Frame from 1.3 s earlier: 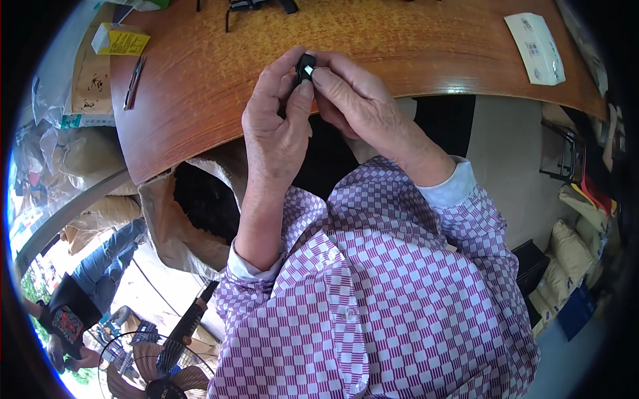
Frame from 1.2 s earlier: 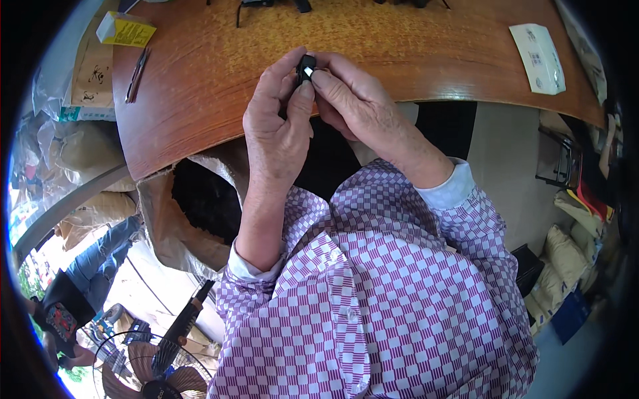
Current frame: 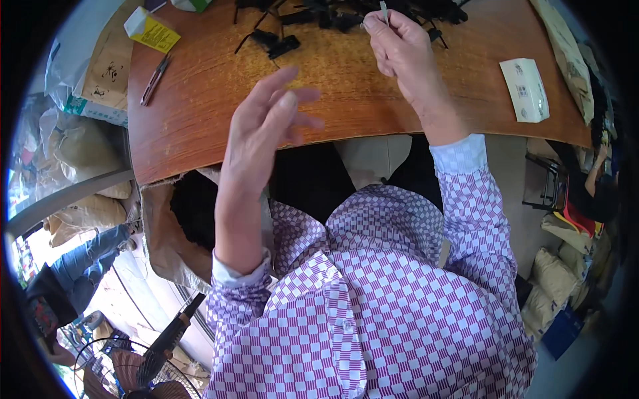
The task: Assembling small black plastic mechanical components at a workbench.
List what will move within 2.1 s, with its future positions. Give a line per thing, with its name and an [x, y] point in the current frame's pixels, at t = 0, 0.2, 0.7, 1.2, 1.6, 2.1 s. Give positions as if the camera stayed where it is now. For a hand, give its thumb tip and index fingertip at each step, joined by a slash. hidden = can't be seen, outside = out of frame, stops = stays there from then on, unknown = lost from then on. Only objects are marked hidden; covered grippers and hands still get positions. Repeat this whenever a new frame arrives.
small black plastic component: hidden [334, 57] [353, 83] [333, 91] [320, 75] [356, 102]
thin flat metal blade tool: [384, 12] [389, 61] [381, 94] [343, 93] [349, 80] [386, 78]
left hand: [293, 101]/[295, 83] [308, 53]/[333, 48] [366, 95]/[354, 69] [344, 105]/[335, 80] [332, 87]/[321, 64] [345, 96]/[360, 72]
right hand: [369, 22]/[364, 27] [371, 68]/[363, 68] [396, 98]/[384, 95] [348, 103]/[346, 102] [352, 88]/[340, 78] [374, 93]/[359, 87]

